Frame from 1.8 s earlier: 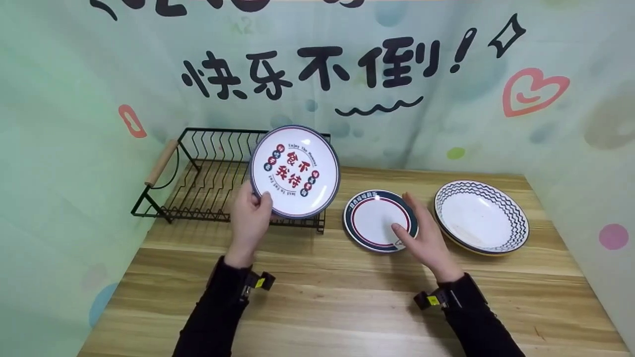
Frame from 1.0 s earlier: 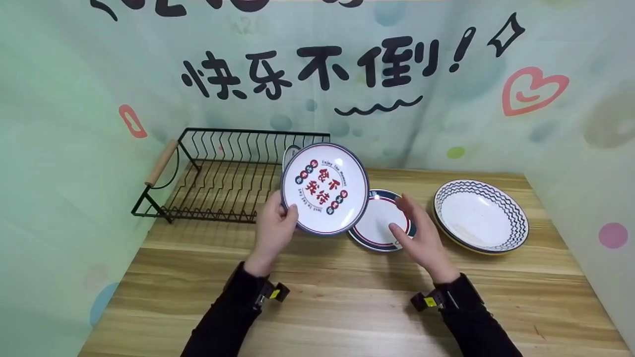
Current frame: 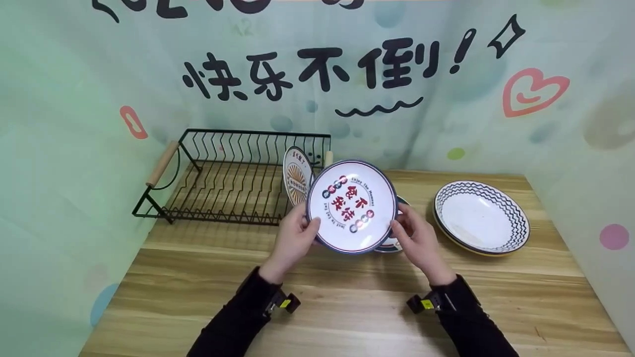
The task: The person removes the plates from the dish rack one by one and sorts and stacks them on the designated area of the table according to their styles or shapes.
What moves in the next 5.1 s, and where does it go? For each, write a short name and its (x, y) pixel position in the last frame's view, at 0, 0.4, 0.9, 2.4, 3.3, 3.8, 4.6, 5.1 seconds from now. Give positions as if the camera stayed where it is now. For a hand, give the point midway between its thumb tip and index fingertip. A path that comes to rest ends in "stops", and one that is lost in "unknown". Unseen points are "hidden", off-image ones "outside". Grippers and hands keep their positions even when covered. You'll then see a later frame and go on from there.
white plate with red Chinese characters: (351, 206) (357, 210) (362, 211) (382, 210) (385, 213) (386, 217) (387, 222) (388, 223)
left hand: (318, 205) (324, 209) (328, 210) (305, 199) (293, 190) (285, 183) (278, 176) (277, 173)
right hand: (390, 208) (394, 211) (399, 209) (416, 211) (418, 213) (419, 216) (421, 220) (421, 221)

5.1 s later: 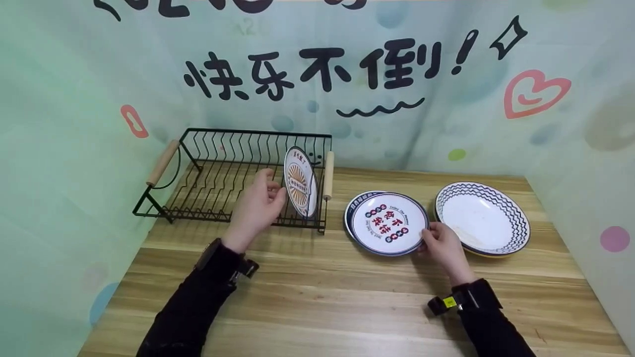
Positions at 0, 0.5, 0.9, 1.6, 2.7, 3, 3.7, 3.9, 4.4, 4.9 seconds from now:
left hand: (278, 173) (279, 171) (280, 168) (282, 167) (290, 173) stops
right hand: (422, 222) (420, 223) (419, 223) (416, 224) (413, 216) (411, 213) (402, 212) (400, 212) (394, 210) (391, 210)

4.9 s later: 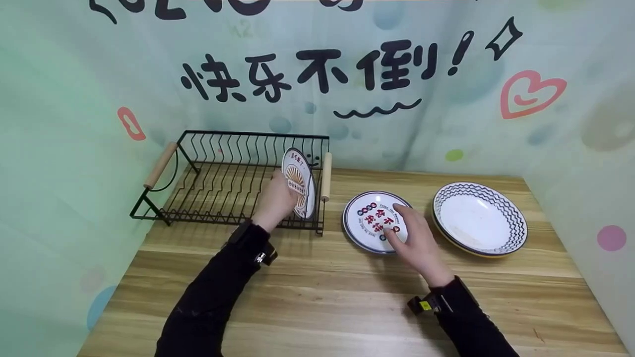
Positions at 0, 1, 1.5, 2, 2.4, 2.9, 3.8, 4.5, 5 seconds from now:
white plate with orange sunburst pattern: (298, 182) (295, 179) (288, 172) (282, 156) (283, 155) (292, 161) (316, 181) (332, 193) (340, 201)
left hand: (285, 177) (283, 172) (276, 168) (262, 156) (262, 157) (267, 163) (289, 182) (302, 193) (311, 199)

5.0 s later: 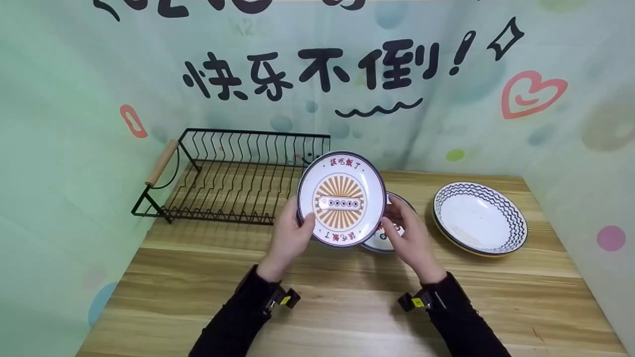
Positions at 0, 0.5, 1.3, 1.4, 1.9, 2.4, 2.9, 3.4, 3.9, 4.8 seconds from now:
white plate with orange sunburst pattern: (341, 199) (348, 205) (354, 208) (354, 209) (355, 210) (362, 212) (372, 211) (379, 213) (384, 214) (388, 219)
left hand: (312, 197) (318, 202) (323, 204) (324, 205) (324, 206) (324, 205) (316, 200) (308, 198) (298, 198) (280, 200)
right hand: (384, 201) (385, 202) (389, 204) (388, 204) (392, 204) (400, 205) (408, 205) (415, 206) (419, 208) (422, 213)

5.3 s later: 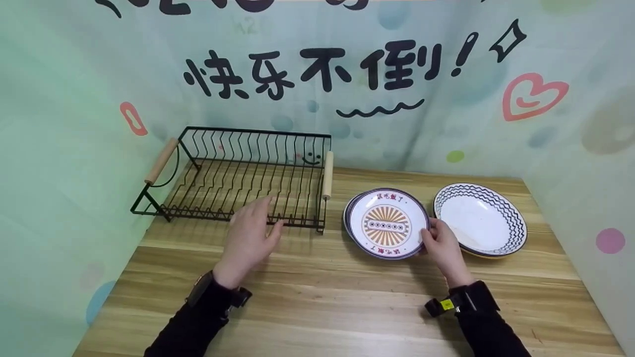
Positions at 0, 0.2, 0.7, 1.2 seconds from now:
left hand: (276, 200) (274, 200) (269, 200) (258, 197)

